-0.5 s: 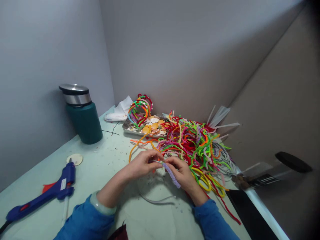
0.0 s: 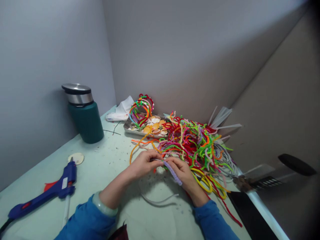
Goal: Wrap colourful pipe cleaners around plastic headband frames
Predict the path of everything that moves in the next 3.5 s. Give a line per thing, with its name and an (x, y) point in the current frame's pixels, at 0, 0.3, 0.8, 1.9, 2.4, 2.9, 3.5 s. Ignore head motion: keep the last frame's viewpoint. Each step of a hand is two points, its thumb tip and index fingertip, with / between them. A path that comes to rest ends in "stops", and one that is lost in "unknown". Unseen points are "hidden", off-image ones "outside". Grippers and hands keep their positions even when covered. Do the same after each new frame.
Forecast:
lavender pipe cleaner: (173, 173) (164, 163) (163, 163) (168, 156) (161, 156) (158, 154) (158, 154)
green pipe cleaner: hidden hidden (162, 167) (167, 167) (162, 187) (163, 184) (161, 184)
left hand: (164, 163)/(163, 165) (161, 161)/(160, 163) (162, 162)/(159, 166) (160, 151)/(154, 156) (162, 154)/(156, 160) (158, 153)/(154, 160) (157, 153)/(155, 159)
right hand: (167, 161)/(163, 165) (166, 162)/(163, 161) (164, 164)/(161, 161) (177, 176)/(181, 185) (159, 158)/(158, 157) (159, 156)/(157, 155) (159, 155)/(156, 154)

